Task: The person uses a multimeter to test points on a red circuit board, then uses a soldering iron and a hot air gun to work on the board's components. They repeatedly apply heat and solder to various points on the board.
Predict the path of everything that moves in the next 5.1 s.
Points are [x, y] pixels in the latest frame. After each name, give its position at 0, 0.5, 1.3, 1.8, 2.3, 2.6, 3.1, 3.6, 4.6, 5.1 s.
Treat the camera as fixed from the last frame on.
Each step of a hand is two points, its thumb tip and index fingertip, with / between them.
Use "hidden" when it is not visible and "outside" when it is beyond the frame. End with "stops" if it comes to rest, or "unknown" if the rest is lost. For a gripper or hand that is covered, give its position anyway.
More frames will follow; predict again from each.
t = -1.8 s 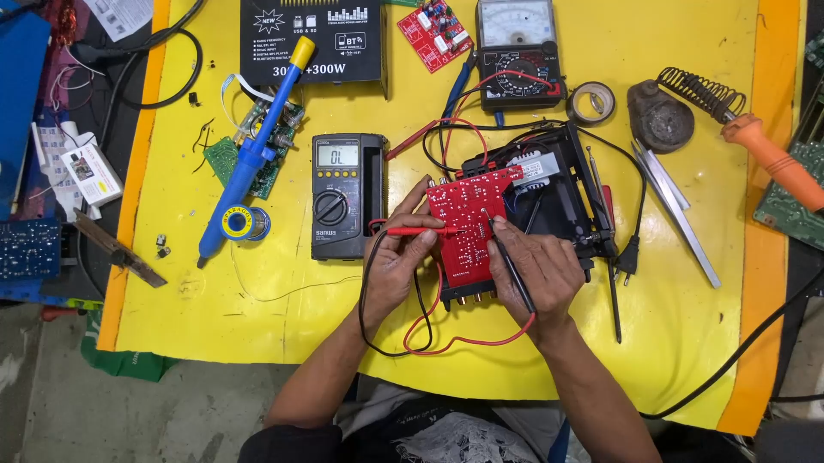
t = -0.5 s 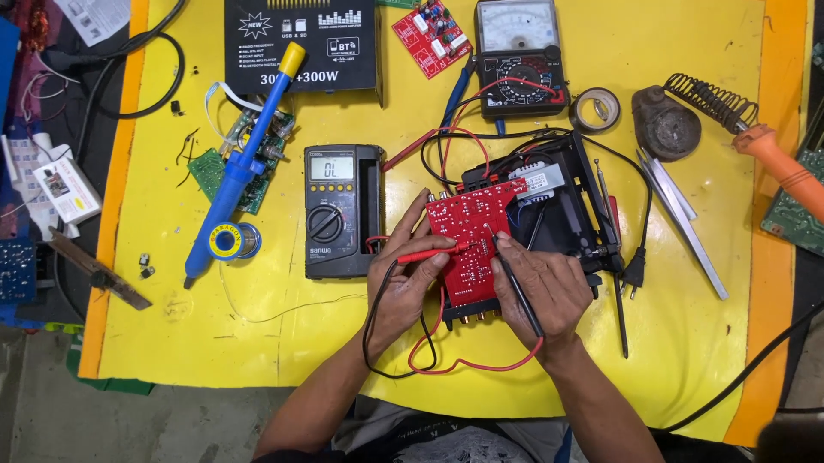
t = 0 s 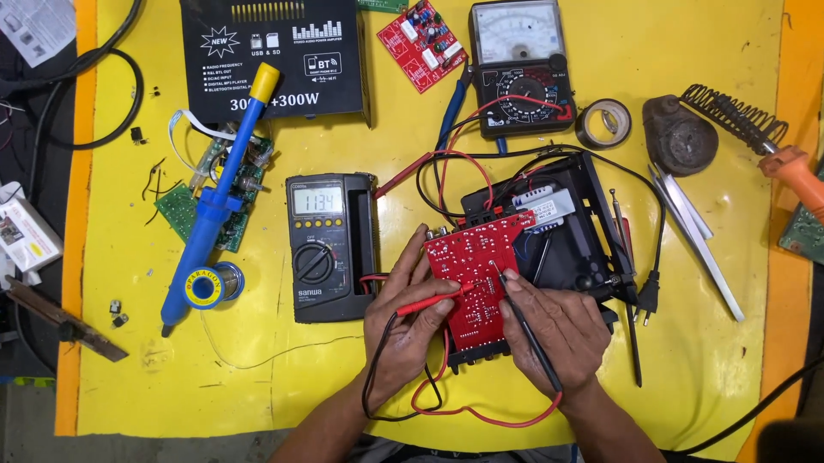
right hand: [502, 299]/[511, 287] [504, 303]/[514, 287] [506, 303]/[515, 286] [506, 301]/[513, 286] [500, 316]/[498, 299] [502, 317]/[499, 300] [505, 303]/[511, 288] stops

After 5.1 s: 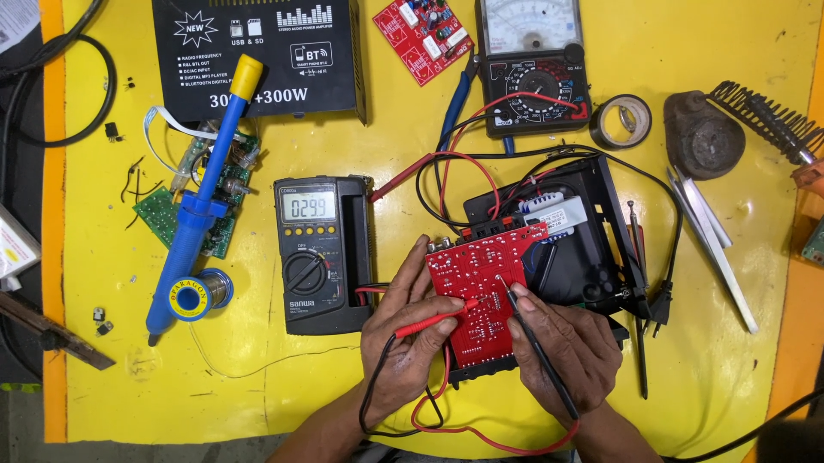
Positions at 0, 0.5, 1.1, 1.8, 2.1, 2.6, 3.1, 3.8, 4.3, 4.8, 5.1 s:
red multimeter probe: [426, 324] [426, 317] [427, 297] [428, 298] [428, 298] [430, 299] [419, 300] [426, 308] stops
black multimeter probe: [546, 365] [549, 368] [550, 362] [547, 370] [548, 371] [547, 374] [578, 392] stops
left hand: [448, 323]/[460, 301] [450, 321]/[460, 300] [456, 329]/[464, 315] [455, 338]/[463, 322] [457, 338]/[464, 324] [458, 339]/[466, 325] [446, 344]/[457, 330] [455, 350]/[466, 336] stops
right hand: [513, 319]/[522, 304] [512, 319]/[525, 305] [513, 327]/[521, 307] [512, 334]/[520, 315] [514, 337]/[521, 317] [510, 341]/[518, 320] [531, 360]/[529, 340] [530, 373]/[522, 351] stops

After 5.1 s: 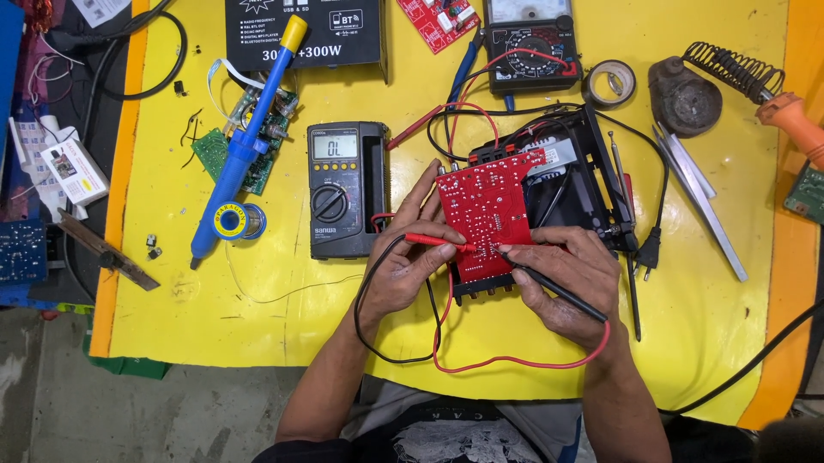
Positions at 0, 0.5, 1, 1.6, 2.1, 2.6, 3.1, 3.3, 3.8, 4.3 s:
red multimeter probe: [430, 239] [431, 241] [432, 241] [438, 245] [456, 307] [405, 201] stops
black multimeter probe: [560, 291] [561, 292] [564, 292] [558, 293] [580, 358] [550, 310] stops
blue and yellow desoldering pump: [246, 143] [246, 143] [246, 143] [246, 143] [246, 143] [246, 143] [241, 142] [227, 131] [383, 188] [474, 304]
orange soldering iron: [785, 114] [785, 114] [785, 114] [785, 114] [785, 114] [785, 114] outside outside [747, 236] [690, 240]
left hand: [455, 249]/[465, 237] [456, 251]/[464, 240] [455, 249]/[464, 240] [457, 249]/[465, 236] [418, 301]/[479, 290] [273, 206]/[259, 183] [258, 163]/[230, 143] [240, 148]/[211, 123] [384, 179]/[375, 140] [451, 295]/[472, 263]
right hand: [517, 275]/[508, 258] [514, 276]/[507, 258] [518, 276]/[509, 258] [514, 282]/[509, 261] [558, 318]/[573, 300] [705, 273]/[698, 258] outside/[819, 138] outside [752, 289]/[772, 243] [726, 301]/[710, 247]

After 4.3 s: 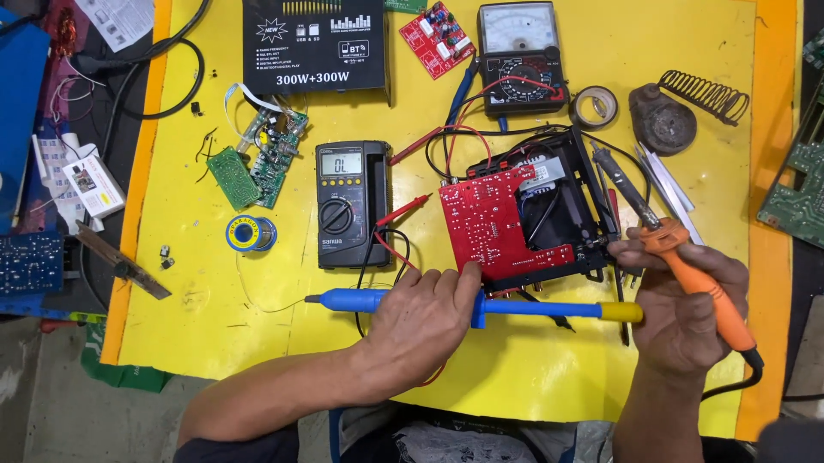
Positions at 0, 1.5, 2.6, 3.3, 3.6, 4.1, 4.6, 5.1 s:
blue and yellow desoldering pump: [474, 306] [406, 151] stops
orange soldering iron: [668, 244] [653, 264] [548, 310] [608, 255] [631, 255] [593, 253] stops
thin solder wire: [281, 307] [249, 277] [326, 279] [308, 261] [305, 249] [308, 242] stops
left hand: [452, 298]/[471, 267] [300, 292]/[299, 289] [492, 330]/[494, 321] [458, 238]/[456, 217] [467, 230]/[459, 211] [470, 219]/[460, 214] [472, 225]/[462, 213] [474, 228]/[464, 211]
right hand: [700, 298]/[686, 251] [685, 285]/[677, 263] [529, 333]/[552, 322] [607, 279]/[629, 254] [657, 259]/[655, 252] [615, 247]/[619, 252] [612, 248]/[611, 248] [612, 246]/[610, 246]

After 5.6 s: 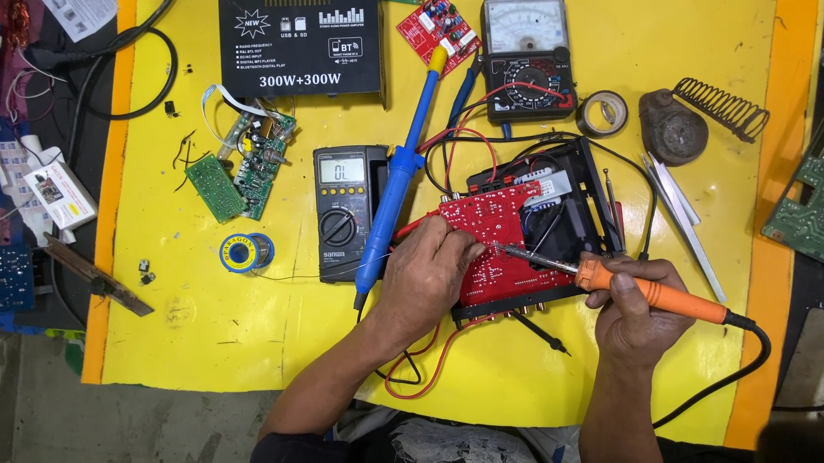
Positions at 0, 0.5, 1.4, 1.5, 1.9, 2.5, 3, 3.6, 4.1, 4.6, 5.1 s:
blue and yellow desoldering pump: [406, 159] [406, 159] [406, 159] [406, 159] [406, 159] [406, 159] [407, 161] [404, 153] [463, 301] [525, 355] [361, 228]
orange soldering iron: [597, 277] [599, 278] [598, 281] [598, 281] [599, 282] [604, 285] [607, 282] [637, 297] [747, 294] [562, 328] [606, 273]
thin solder wire: [303, 278] [303, 278] [304, 278] [304, 278] [305, 279] [303, 284] [288, 326] stops
left hand: [481, 251]/[471, 235] [481, 251]/[469, 238] [482, 255]/[469, 243] [481, 257]/[470, 241] [486, 259]/[472, 244] [475, 254]/[464, 240] [421, 244]/[401, 244] [405, 196]/[380, 192] [447, 296]/[436, 302] [515, 342]/[512, 330] [407, 276]/[413, 231]
right hand: [619, 275]/[625, 276] [620, 276]/[625, 277] [620, 278]/[624, 277] [620, 278]/[621, 274] [620, 279]/[617, 276] [627, 284]/[624, 279] [617, 302]/[633, 284] [652, 323]/[668, 301] [783, 363]/[780, 300] [593, 397]/[582, 336] [628, 276]/[620, 265]

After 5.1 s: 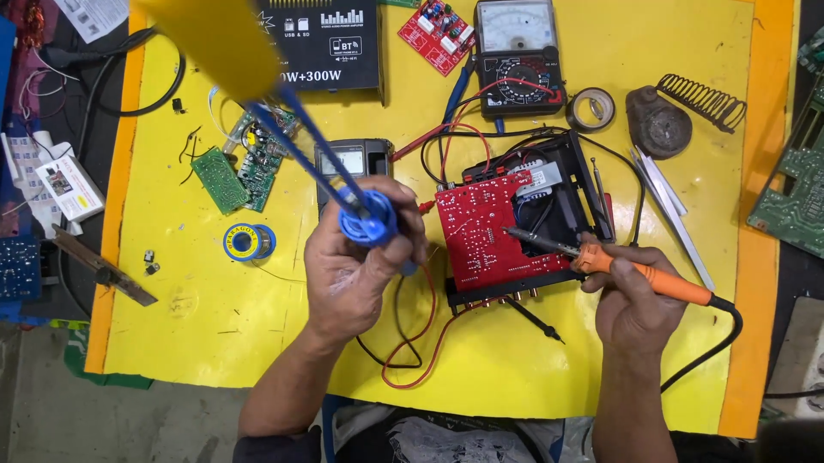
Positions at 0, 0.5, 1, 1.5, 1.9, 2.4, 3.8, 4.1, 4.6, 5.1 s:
blue and yellow desoldering pump: [360, 212] [365, 190] [373, 197] [355, 199] [368, 200] [403, 203] [487, 308] [381, 203] [389, 207] [368, 204]
orange soldering iron: [596, 260] [586, 256] [587, 253] [587, 254] [585, 253] [584, 254] [691, 257] [591, 265] [586, 260] [583, 259]
left hand: [404, 242]/[409, 205] [367, 212]/[388, 160] [377, 219]/[396, 163] [358, 224]/[381, 169] [370, 226]/[393, 167] [413, 229]/[424, 171] [460, 322]/[467, 296] [396, 225]/[416, 177] [402, 227]/[413, 175] [381, 222]/[394, 171]
right hand: [617, 261]/[609, 252] [605, 254]/[598, 245] [607, 250]/[598, 241] [607, 250]/[599, 239] [605, 251]/[597, 238] [603, 251]/[596, 239] [714, 285]/[718, 257] [614, 265]/[606, 256] [606, 260]/[602, 250] [601, 259]/[597, 249]

